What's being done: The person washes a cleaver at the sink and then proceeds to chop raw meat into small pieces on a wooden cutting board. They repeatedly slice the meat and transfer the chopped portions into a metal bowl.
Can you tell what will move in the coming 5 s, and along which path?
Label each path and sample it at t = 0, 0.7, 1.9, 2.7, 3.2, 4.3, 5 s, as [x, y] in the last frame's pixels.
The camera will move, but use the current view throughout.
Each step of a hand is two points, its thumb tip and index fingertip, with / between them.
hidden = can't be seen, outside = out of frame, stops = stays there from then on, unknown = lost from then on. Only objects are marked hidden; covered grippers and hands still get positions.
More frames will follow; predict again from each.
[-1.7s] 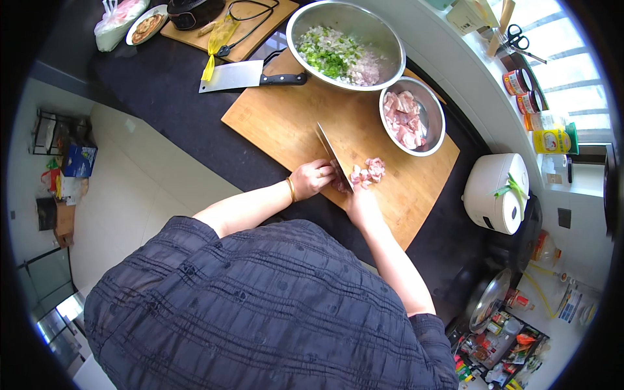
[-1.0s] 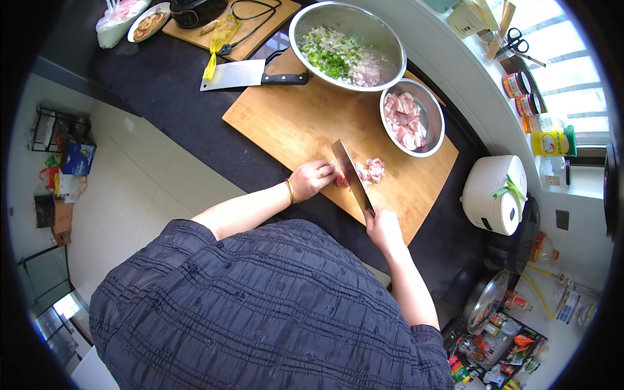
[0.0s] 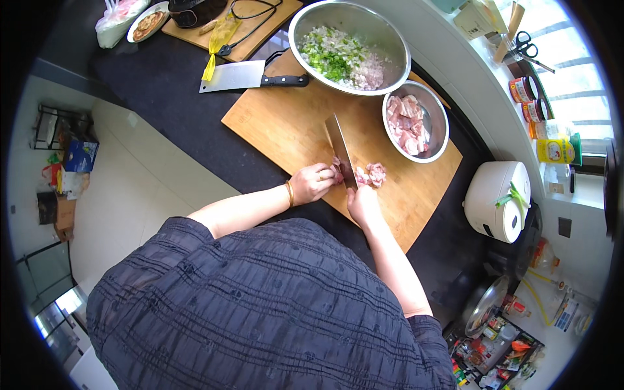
cleaver with brown wooden handle: [342, 155] [362, 176] [352, 178] [344, 144] [350, 175] [360, 154] [346, 177]
right hand: [348, 190]/[354, 187] [364, 214]/[367, 217] [357, 214]/[361, 216] [347, 181]/[354, 175] [354, 211]/[359, 216] [355, 189]/[357, 189] [349, 214]/[353, 217]

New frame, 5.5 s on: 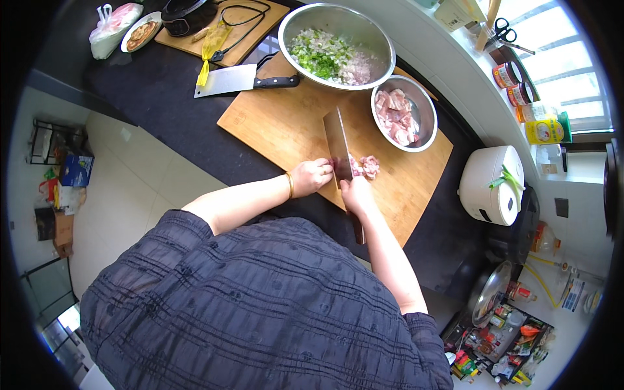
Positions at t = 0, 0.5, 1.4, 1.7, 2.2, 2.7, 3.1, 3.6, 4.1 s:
cleaver with brown wooden handle: [338, 148] [364, 161] [341, 172] [339, 174] [331, 159] [340, 177] [352, 163] [339, 150] [339, 174]
right hand: [342, 181]/[348, 186] [360, 197]/[363, 204] [350, 209]/[356, 211] [348, 211]/[352, 214] [341, 193]/[346, 197] [349, 212]/[353, 215] [354, 200]/[359, 204] [344, 184]/[350, 191] [349, 210]/[354, 213]

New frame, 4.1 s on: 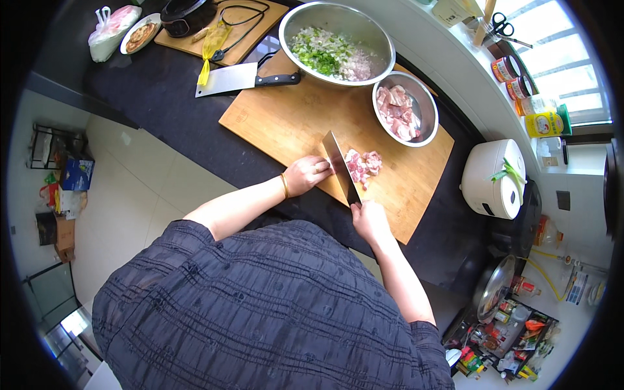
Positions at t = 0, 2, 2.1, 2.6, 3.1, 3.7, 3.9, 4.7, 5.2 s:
cleaver with brown wooden handle: [342, 170] [343, 171] [342, 171] [338, 169] [321, 138] [328, 143] [341, 173] [391, 174] [381, 178]
portion of diced raw pork: [331, 168] [326, 170] [325, 168] [326, 162] [328, 152] [341, 165] [347, 170] [382, 175] [369, 174]
left hand: [325, 175]/[331, 171] [320, 176]/[328, 171] [320, 176]/[328, 171] [322, 174]/[328, 170] [316, 164]/[324, 159] [326, 177]/[332, 172] [330, 176]/[332, 172] [347, 160]/[351, 144] [335, 171]/[338, 154]
right hand: [353, 205]/[358, 209] [353, 207]/[357, 209] [352, 208]/[356, 210] [349, 204]/[355, 208] [331, 174]/[339, 179] [337, 178]/[342, 183] [350, 207]/[354, 210] [395, 206]/[396, 212] [387, 210]/[386, 214]

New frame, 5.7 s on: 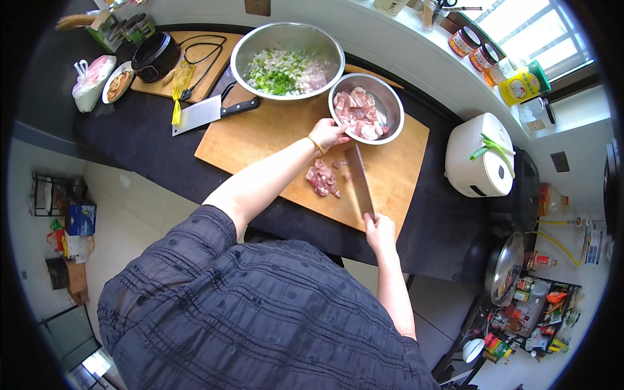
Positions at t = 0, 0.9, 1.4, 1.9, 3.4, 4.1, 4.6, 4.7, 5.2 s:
cleaver with brown wooden handle: [360, 182] [356, 179] [369, 183] [358, 197] [330, 176] [319, 164] [341, 175] [332, 175] [323, 166]
chunk of raw pork: hidden hidden hidden [359, 94] [310, 175] stops
left hand: [347, 123]/[348, 123] [225, 156]/[203, 146] [299, 143]/[295, 130] [358, 93]/[358, 91] [302, 185]/[310, 177] [304, 186]/[313, 181] [305, 181]/[309, 173] stops
right hand: [367, 215]/[367, 218] [364, 211]/[366, 215] [372, 216]/[371, 220] [369, 230]/[370, 230] [343, 210]/[346, 213] [333, 196]/[339, 199] [347, 208]/[351, 212] [344, 207]/[349, 210] unknown

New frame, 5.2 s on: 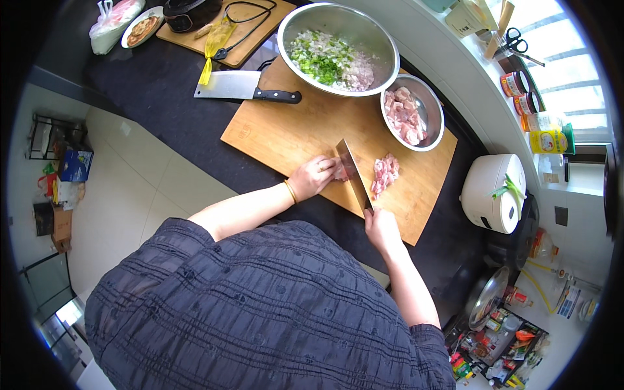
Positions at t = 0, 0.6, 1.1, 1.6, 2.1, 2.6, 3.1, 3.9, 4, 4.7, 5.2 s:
cleaver with brown wooden handle: [353, 164] [344, 151] [351, 160] [361, 184] [355, 184] [358, 192] [370, 169] [352, 180] [349, 169] [350, 168] [354, 184]
chunk of raw pork: [339, 170] [337, 168] [341, 181] stops
left hand: [332, 176]/[337, 168] [332, 176]/[339, 167] [336, 187]/[342, 181] [337, 187]/[342, 180] [337, 189]/[340, 183] [336, 188]/[340, 183] [336, 187]/[342, 179] [335, 188]/[339, 184] stops

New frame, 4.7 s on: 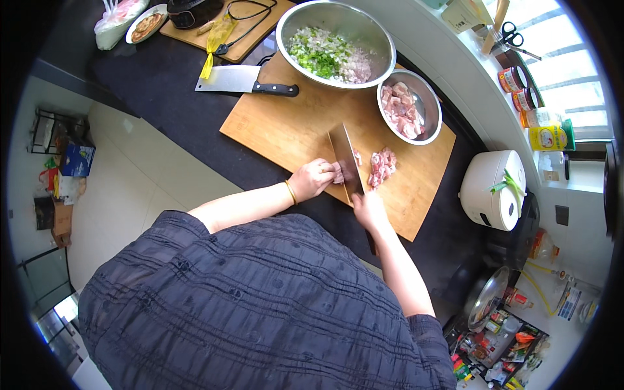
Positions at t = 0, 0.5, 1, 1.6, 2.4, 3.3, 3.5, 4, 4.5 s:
cleaver with brown wooden handle: [347, 162] [351, 178] [342, 160] [334, 143] [348, 180] [332, 154] [335, 155] [347, 178] [342, 172]
right hand: [353, 195]/[357, 199] [357, 215]/[362, 218] [349, 196]/[355, 199] [344, 181]/[345, 184] [357, 217]/[360, 219] [345, 191]/[347, 192] [345, 188]/[349, 191] [356, 215]/[360, 217] [352, 207]/[357, 210]

